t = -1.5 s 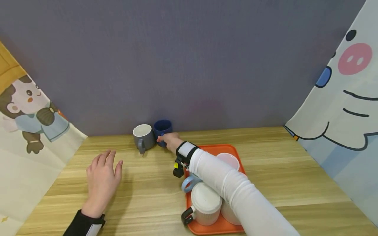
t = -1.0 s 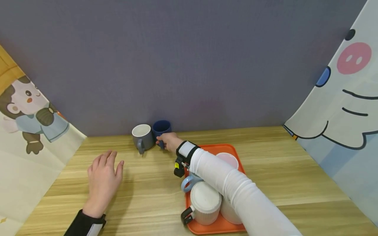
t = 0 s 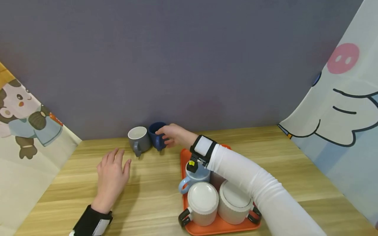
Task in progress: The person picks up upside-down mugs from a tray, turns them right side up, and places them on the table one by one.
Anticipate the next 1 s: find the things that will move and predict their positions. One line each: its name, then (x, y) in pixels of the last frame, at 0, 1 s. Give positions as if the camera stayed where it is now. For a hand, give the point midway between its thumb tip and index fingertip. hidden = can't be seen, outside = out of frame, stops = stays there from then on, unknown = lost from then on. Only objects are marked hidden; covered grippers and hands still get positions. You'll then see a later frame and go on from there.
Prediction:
left hand: (126, 157) (150, 146)
right hand: (160, 132) (195, 122)

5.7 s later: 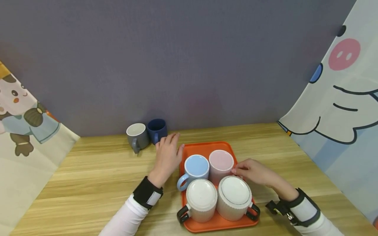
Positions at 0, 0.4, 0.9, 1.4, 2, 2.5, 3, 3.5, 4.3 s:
pink mug: (221, 166) (221, 166) (221, 164) (224, 152) (222, 141) (223, 131) (219, 123) (218, 117) (215, 108)
left hand: (183, 140) (182, 139) (182, 138) (183, 135) (185, 130) (189, 125) (195, 122) (201, 120) (208, 121)
right hand: (235, 176) (235, 175) (234, 170) (238, 158) (238, 148) (238, 138) (237, 131) (236, 124) (233, 116)

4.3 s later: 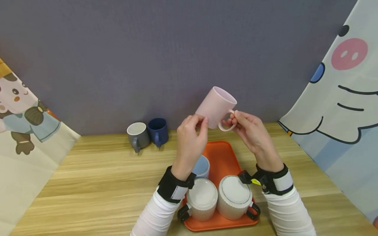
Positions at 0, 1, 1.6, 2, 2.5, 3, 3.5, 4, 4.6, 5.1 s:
pink mug: (216, 108) (213, 102) (210, 101) (209, 101) (207, 100) (207, 99) (207, 100) (205, 104) (201, 103) (194, 103)
left hand: (209, 121) (221, 125) (216, 120) (212, 119) (206, 116) (201, 114) (200, 114) (199, 116) (196, 116) (190, 115)
right hand: (234, 115) (233, 114) (224, 116) (222, 116) (222, 117) (219, 116) (216, 116) (215, 118) (216, 121) (226, 115)

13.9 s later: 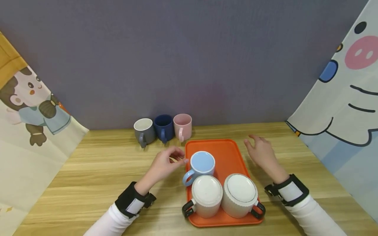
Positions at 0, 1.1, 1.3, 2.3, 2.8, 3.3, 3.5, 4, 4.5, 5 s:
light blue mug: (203, 166) (203, 166) (203, 166) (202, 166) (202, 166) (201, 164) (201, 163) (198, 149) (196, 136) (196, 122)
left hand: (187, 159) (192, 176) (194, 178) (193, 180) (193, 180) (192, 177) (192, 174) (189, 159) (187, 146) (188, 135)
right hand: (251, 138) (241, 137) (239, 137) (237, 135) (238, 135) (238, 133) (236, 131) (234, 128) (232, 127) (229, 126)

